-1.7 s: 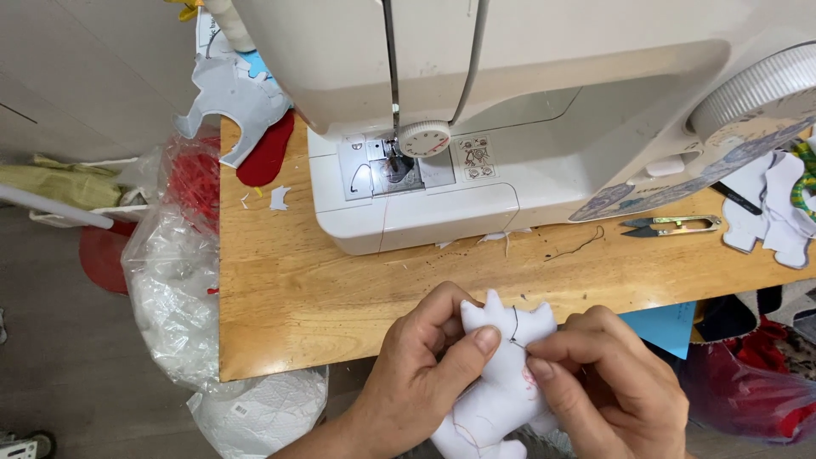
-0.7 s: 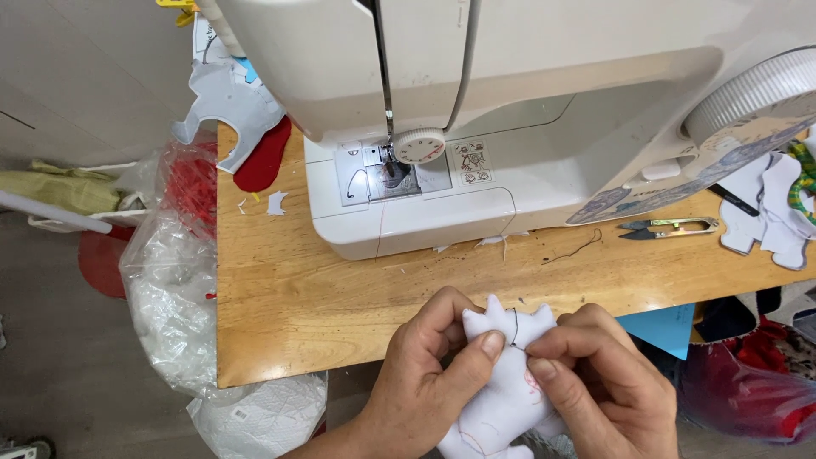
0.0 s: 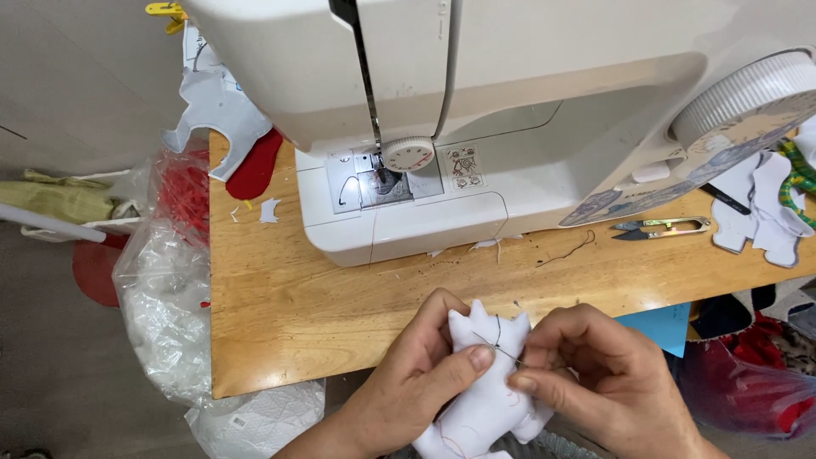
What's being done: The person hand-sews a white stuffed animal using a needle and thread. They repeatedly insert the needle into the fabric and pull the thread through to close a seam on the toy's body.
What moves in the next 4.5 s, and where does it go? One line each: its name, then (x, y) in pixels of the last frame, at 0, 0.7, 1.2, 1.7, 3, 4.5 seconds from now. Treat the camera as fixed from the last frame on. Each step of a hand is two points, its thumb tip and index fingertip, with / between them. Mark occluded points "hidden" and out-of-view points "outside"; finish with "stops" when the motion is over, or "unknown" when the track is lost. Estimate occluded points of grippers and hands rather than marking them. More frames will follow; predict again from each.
white stuffed animal toy: (486, 395) (494, 420) (493, 429) (490, 437) (492, 430) (482, 435)
sewing needle with dark thread: (514, 360) (525, 392) (512, 375) (503, 370) (723, 242) (524, 386)
left hand: (488, 353)/(476, 342) (505, 379)/(511, 360) (512, 387)/(494, 371) (510, 398)/(479, 381) (509, 389)/(497, 373) (499, 396)/(482, 374)
right hand: (517, 385)/(534, 359) (537, 307)/(528, 277) (517, 379)/(526, 380) (508, 370)/(523, 382) (752, 235)/(718, 219) (578, 372)/(534, 378)

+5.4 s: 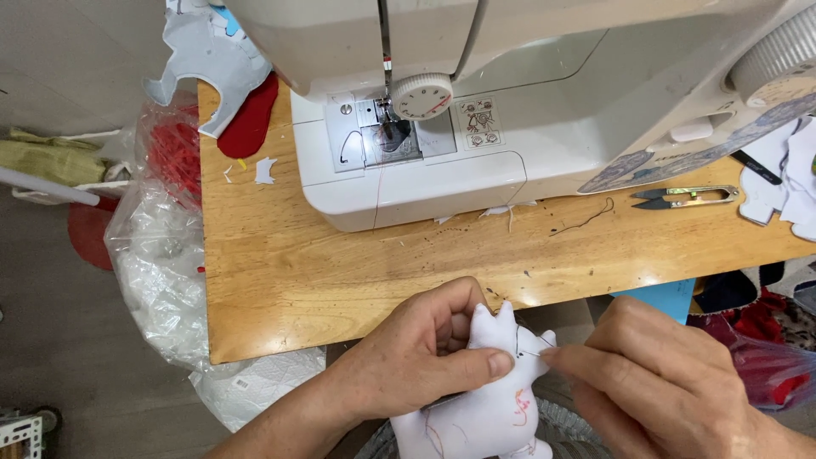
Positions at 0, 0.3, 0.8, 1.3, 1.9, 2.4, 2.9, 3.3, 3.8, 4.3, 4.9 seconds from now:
white stuffed animal toy: (491, 402) (489, 400) (489, 400) (489, 392) (492, 394) (498, 394) (496, 385) (507, 393) (494, 394) (493, 418) (498, 429)
sewing needle with dark thread: (534, 354) (534, 361) (529, 359) (525, 350) (526, 352) (527, 350) (521, 340) (526, 346) (537, 350) (501, 341) (501, 338)
left hand: (504, 361)/(495, 337) (504, 362)/(496, 336) (504, 360)/(495, 335) (502, 351)/(484, 332) (503, 347)/(485, 338) (506, 347)/(478, 339) (502, 339)/(473, 333) (514, 345)/(490, 332) (509, 351)/(490, 334) (515, 368)/(479, 352) (520, 387)/(520, 361)
right hand: (563, 360)/(549, 353) (560, 366)/(551, 358) (552, 363)/(545, 357) (543, 365)/(536, 356) (548, 366)/(535, 359) (546, 365)/(536, 356) (536, 358)/(529, 345) (532, 358)/(538, 351) (558, 352)/(556, 345) (508, 347)/(528, 356) (507, 344)/(519, 356)

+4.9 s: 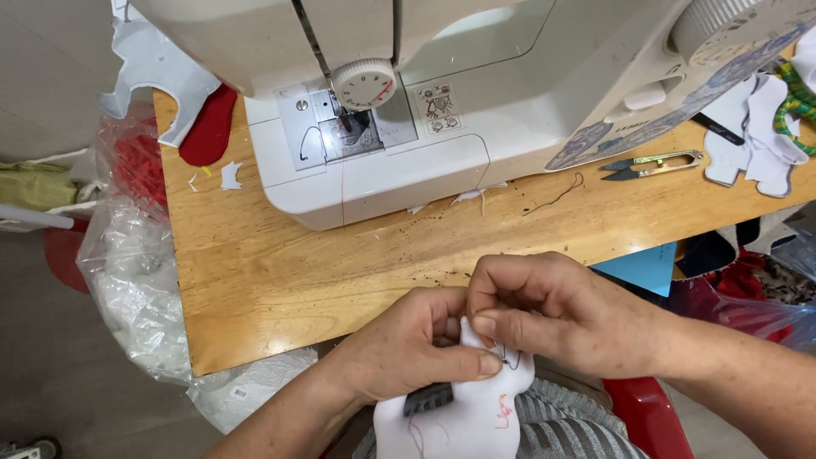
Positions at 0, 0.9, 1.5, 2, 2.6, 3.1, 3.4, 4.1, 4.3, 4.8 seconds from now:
white stuffed animal toy: (477, 408) (484, 422) (488, 422) (498, 429) (492, 372) (485, 366) (485, 364) stops
sewing needle with dark thread: (472, 319) (569, 260) (639, 207) (580, 225) (527, 338) (506, 330) (503, 327) (500, 313) stops
left hand: (495, 365)/(494, 340) (505, 383)/(510, 360) (510, 386)/(495, 367) (520, 390)/(508, 371) (490, 360)/(483, 304) (485, 356)/(471, 300) (483, 353)/(466, 295) (478, 317)/(455, 303) (472, 308)/(458, 306) (477, 309)/(459, 309)
right hand: (477, 324)/(491, 335) (591, 264)/(594, 249) (628, 221)/(635, 201) (581, 240)/(580, 233) (534, 339)/(546, 344) (518, 336)/(523, 334) (514, 333)/(519, 340) (517, 332)/(513, 324) stops

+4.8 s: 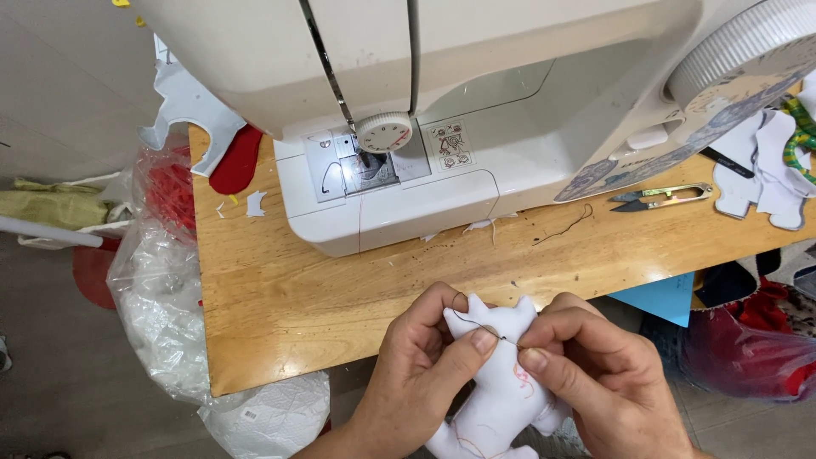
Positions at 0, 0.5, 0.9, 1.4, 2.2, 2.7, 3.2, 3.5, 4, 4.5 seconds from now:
white stuffed animal toy: (500, 386) (503, 387) (509, 384) (509, 366) stops
left hand: (489, 337)/(473, 336) (492, 336)/(472, 336) (494, 354)/(474, 316) (491, 340)/(481, 303) (481, 330)/(479, 313) stops

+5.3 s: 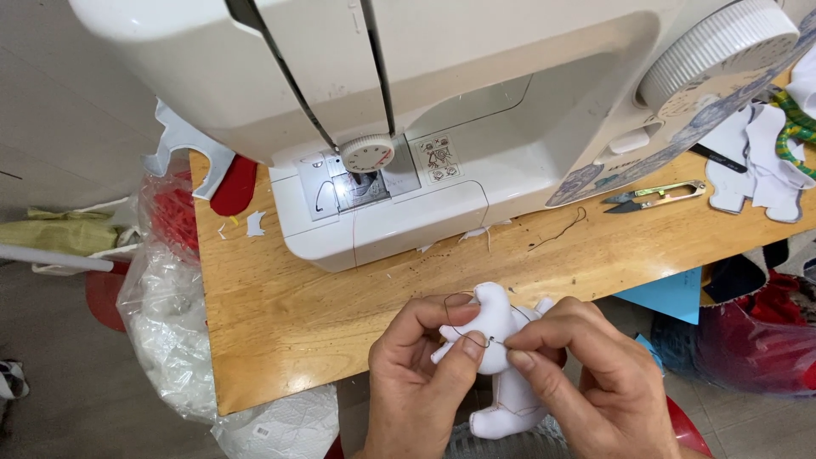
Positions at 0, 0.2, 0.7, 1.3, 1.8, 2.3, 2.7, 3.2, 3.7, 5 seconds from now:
white stuffed animal toy: (509, 371) (510, 369) (510, 366) (509, 372) (511, 373) (503, 360) (513, 392) (507, 409) (511, 417) (526, 425)
sewing needle with dark thread: (500, 343) (503, 342) (504, 338) (498, 341) (501, 341) (502, 337) (505, 325) (534, 314) (583, 280) (719, 269)
left hand: (476, 340)/(473, 318) (478, 339)/(476, 315) (479, 334)/(473, 315) (478, 336)/(470, 317) (482, 337)/(475, 316) (496, 343)/(491, 316) (503, 349)/(516, 301) (486, 374)/(526, 333) (494, 373)/(527, 346) (524, 369)/(529, 364)
right hand: (515, 356)/(511, 348) (510, 355)/(521, 354) (519, 348)/(511, 336) (539, 353)/(507, 342) (531, 351)/(510, 343) (521, 348)/(500, 332) (519, 322)/(523, 341) (550, 304)/(545, 312) (607, 271)/(596, 272) (760, 263)/(724, 230)

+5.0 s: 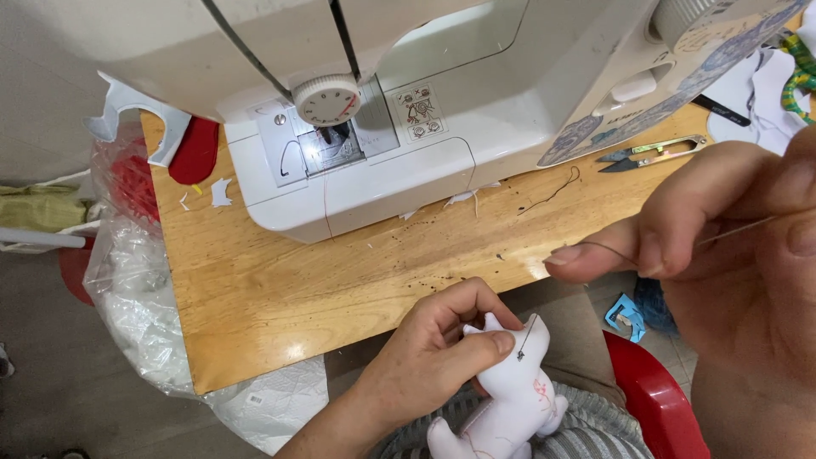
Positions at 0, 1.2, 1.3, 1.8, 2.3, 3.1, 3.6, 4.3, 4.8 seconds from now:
sewing needle with dark thread: (739, 229) (757, 194) (758, 192) (540, 351) stops
left hand: (511, 340)/(516, 335) (505, 362)/(519, 346) (506, 363)/(523, 346) (516, 365)/(523, 338) (516, 366)/(522, 340) (519, 367)/(527, 340) stops

